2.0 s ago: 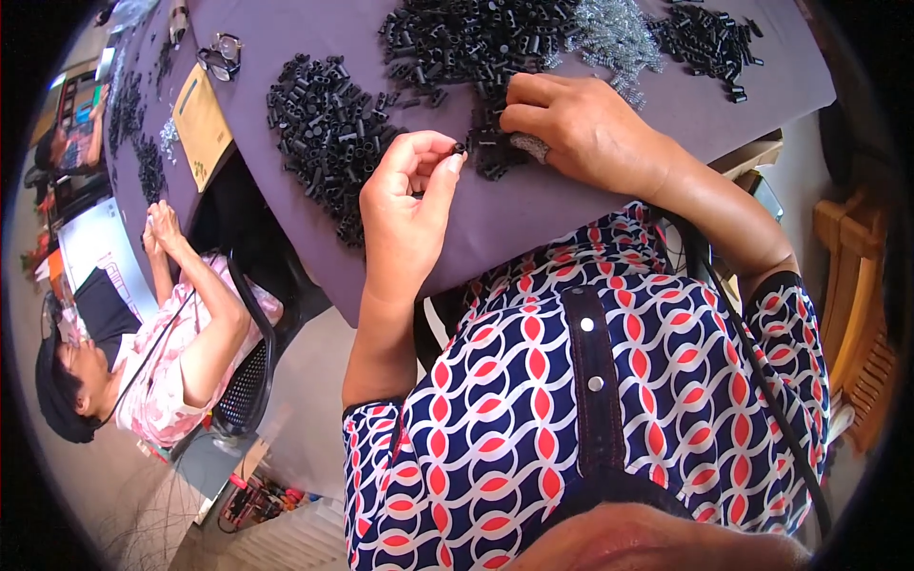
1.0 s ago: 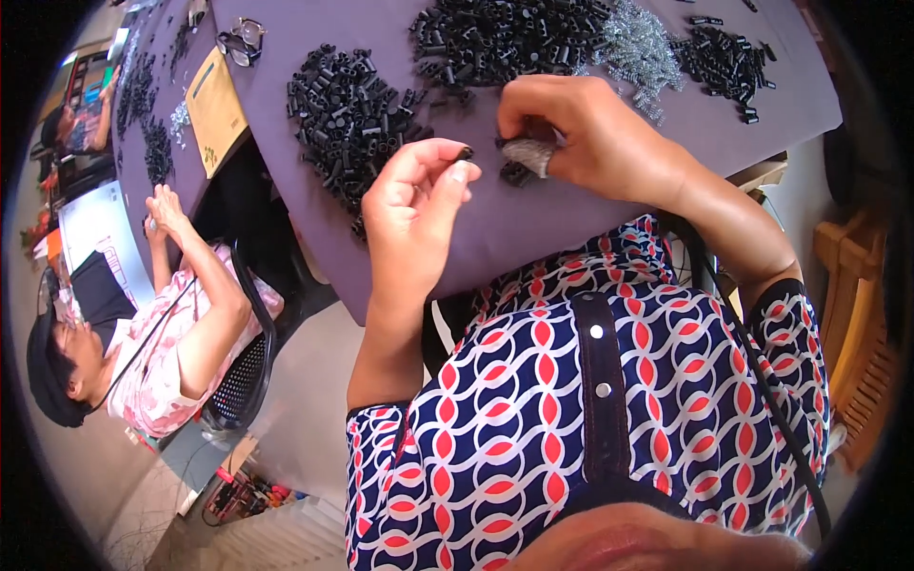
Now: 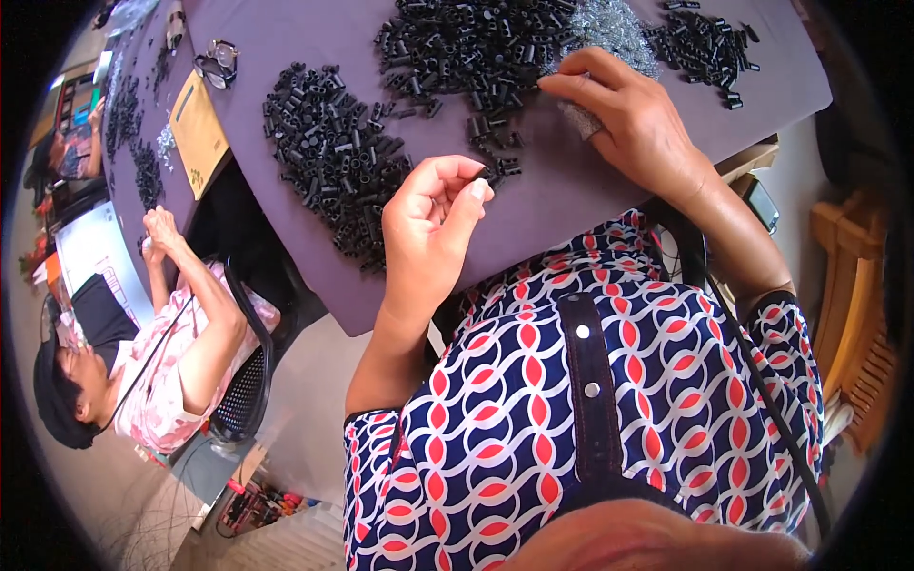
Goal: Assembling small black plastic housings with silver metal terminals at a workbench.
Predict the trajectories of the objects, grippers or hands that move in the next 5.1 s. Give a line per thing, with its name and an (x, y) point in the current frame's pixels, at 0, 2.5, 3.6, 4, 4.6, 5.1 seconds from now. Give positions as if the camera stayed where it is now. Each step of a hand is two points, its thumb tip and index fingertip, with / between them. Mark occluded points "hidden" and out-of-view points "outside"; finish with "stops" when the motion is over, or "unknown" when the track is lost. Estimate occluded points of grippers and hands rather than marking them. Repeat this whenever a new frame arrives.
small black plastic housing: (484, 174) (492, 174) (535, 147) (552, 137) stops
left hand: (481, 186)/(480, 169) (486, 187)/(487, 168) (549, 130)/(549, 123) (560, 140)/(561, 125) stops
right hand: (588, 122)/(549, 91) (591, 115)/(575, 95) (584, 143)/(572, 112) (586, 138)/(577, 107) (595, 141)/(581, 109) (590, 146)/(578, 116)

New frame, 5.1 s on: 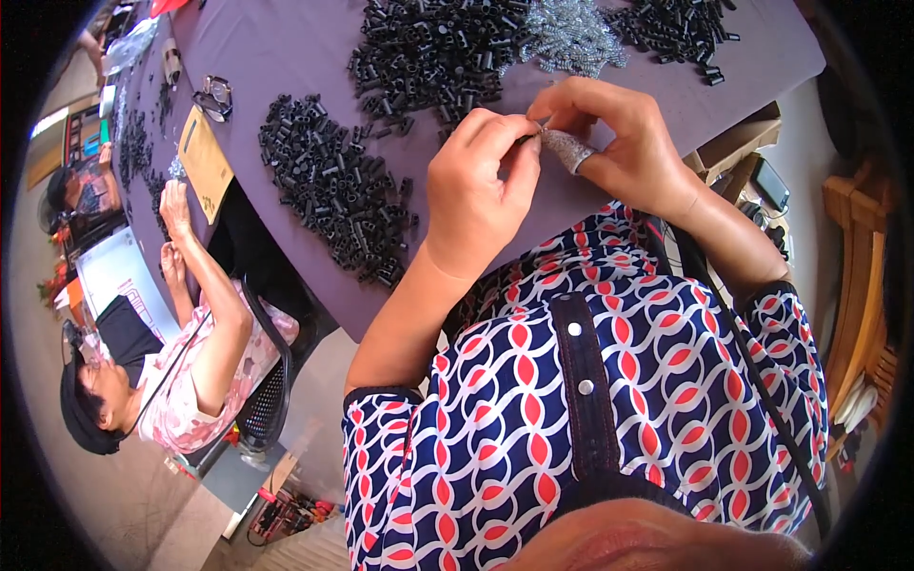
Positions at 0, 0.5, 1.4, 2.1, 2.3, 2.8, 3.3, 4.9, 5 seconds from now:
small black plastic housing: (526, 138) (523, 140) (517, 142) (500, 140) (496, 139) (520, 138) (519, 147) (498, 141) (494, 146)
left hand: (528, 141)/(531, 127) (530, 141)/(532, 127) (529, 141)/(530, 132) (486, 150)/(491, 133) (502, 142)/(509, 118) (531, 139)/(530, 119) (531, 143)/(530, 131) (499, 148)/(510, 107) (495, 150)/(502, 110)
right hand: (560, 143)/(542, 116) (552, 139)/(547, 125) (566, 138)/(534, 98) (557, 130)/(536, 109) (555, 128)/(545, 113) (553, 124)/(547, 122) (554, 141)/(550, 133) (575, 127)/(570, 107) (569, 130)/(564, 110)

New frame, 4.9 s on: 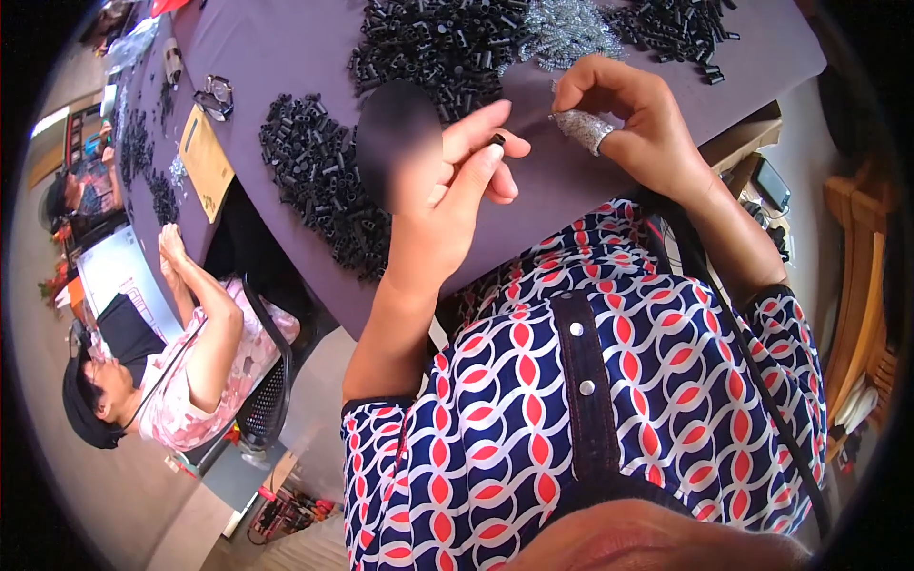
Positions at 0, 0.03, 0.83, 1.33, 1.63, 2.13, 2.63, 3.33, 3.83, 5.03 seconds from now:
small black plastic housing: (497, 140) (493, 145) (497, 160) (479, 199) (468, 222) (450, 204) (462, 195) (491, 187) (495, 191) (508, 177)
tiny silver metal spring: (551, 117) (543, 121) (510, 162) hidden hidden hidden hidden hidden hidden hidden
left hand: (498, 147)/(508, 105) (494, 149)/(501, 108) (495, 172)/(497, 154) (531, 257)/(543, 246) (463, 230)/(471, 217) (444, 212)/(450, 198) (454, 203)/(460, 190) (484, 194)/(491, 179) (484, 196)/(498, 184) (494, 184)/(509, 172)
right hand: (574, 125)/(569, 105) (568, 128)/(563, 108) (551, 168)/(525, 145) (563, 255)/(540, 235) (536, 139)/(512, 120) (527, 139)/(479, 128) (531, 137)/(498, 123) (543, 186)/(503, 169) (554, 186)/(521, 176) (550, 184)/(486, 131)

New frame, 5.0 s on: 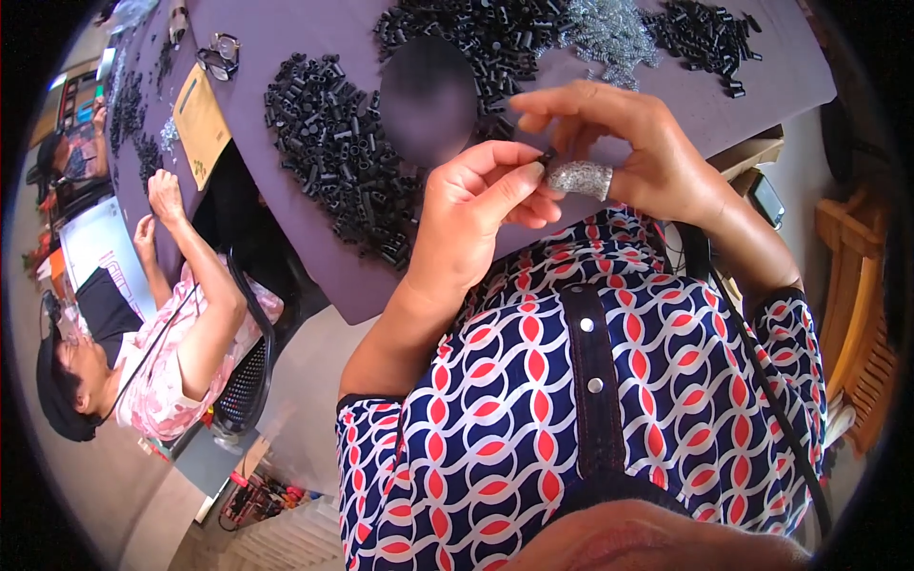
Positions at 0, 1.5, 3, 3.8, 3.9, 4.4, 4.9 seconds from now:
small black plastic housing: hidden hidden (473, 125) (538, 142) (543, 151) (538, 149) (539, 160)
left hand: (528, 167)/(542, 157) (483, 119)/(484, 111) (473, 131)/(465, 122) (526, 146)/(529, 133) (533, 155)/(536, 137) (526, 152)/(539, 142) (539, 170)/(542, 149)
right hand: (582, 173)/(530, 111) (683, 85)/(681, 19) (627, 132)/(608, 110) (568, 154)/(565, 135) (573, 153)/(568, 135) (570, 149)/(566, 133) (570, 160)/(562, 141)

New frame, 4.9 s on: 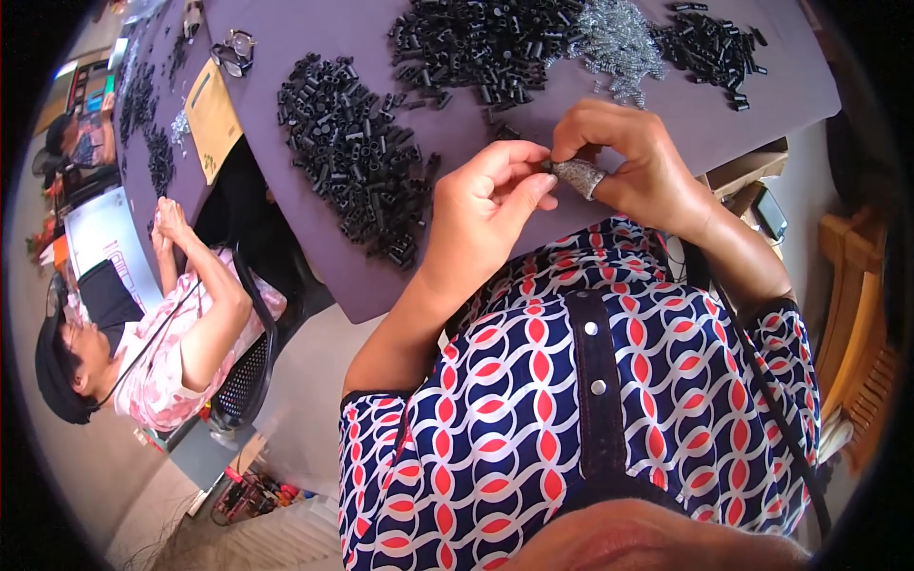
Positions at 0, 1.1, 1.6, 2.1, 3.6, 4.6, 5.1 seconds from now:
small black plastic housing: (544, 167) (541, 161) (550, 203) hidden (522, 186) (527, 182) (535, 183)
left hand: (543, 177)/(547, 157) (527, 163)/(533, 151) (545, 210)/(549, 194) (512, 201)/(523, 188) (520, 196)/(521, 180) (528, 194)/(528, 177) (534, 193)/(534, 177)
right hand: (574, 168)/(567, 149) (574, 168)/(575, 152) (590, 202)/(570, 188) (561, 225)/(524, 191) (562, 182)/(541, 163) (570, 181)/(545, 161) (570, 186)/(549, 174)

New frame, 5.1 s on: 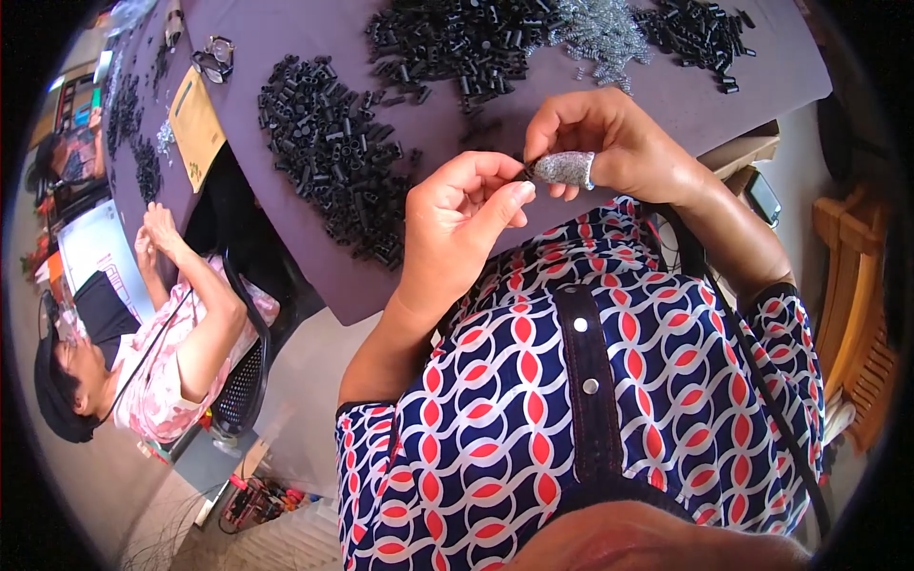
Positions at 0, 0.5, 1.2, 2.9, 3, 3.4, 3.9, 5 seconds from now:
pile of black plastic parts: (333, 151) (333, 151) (333, 151) (335, 139) (336, 141) (344, 122) (354, 139) (366, 123)
left hand: (521, 186)/(520, 169) (528, 173)/(528, 162) (534, 157)/(539, 144) (444, 212)/(363, 134) (446, 205)/(364, 128) (456, 152)/(358, 94) (374, 188)/(286, 139) (437, 174)/(329, 115)
right hand: (558, 176)/(535, 166) (560, 177)/(538, 158) (562, 172)/(558, 137) (644, 29)/outside (641, 29)/outside (609, 72)/(581, 11) (588, 119)/(504, 78) (596, 120)/(550, 78)

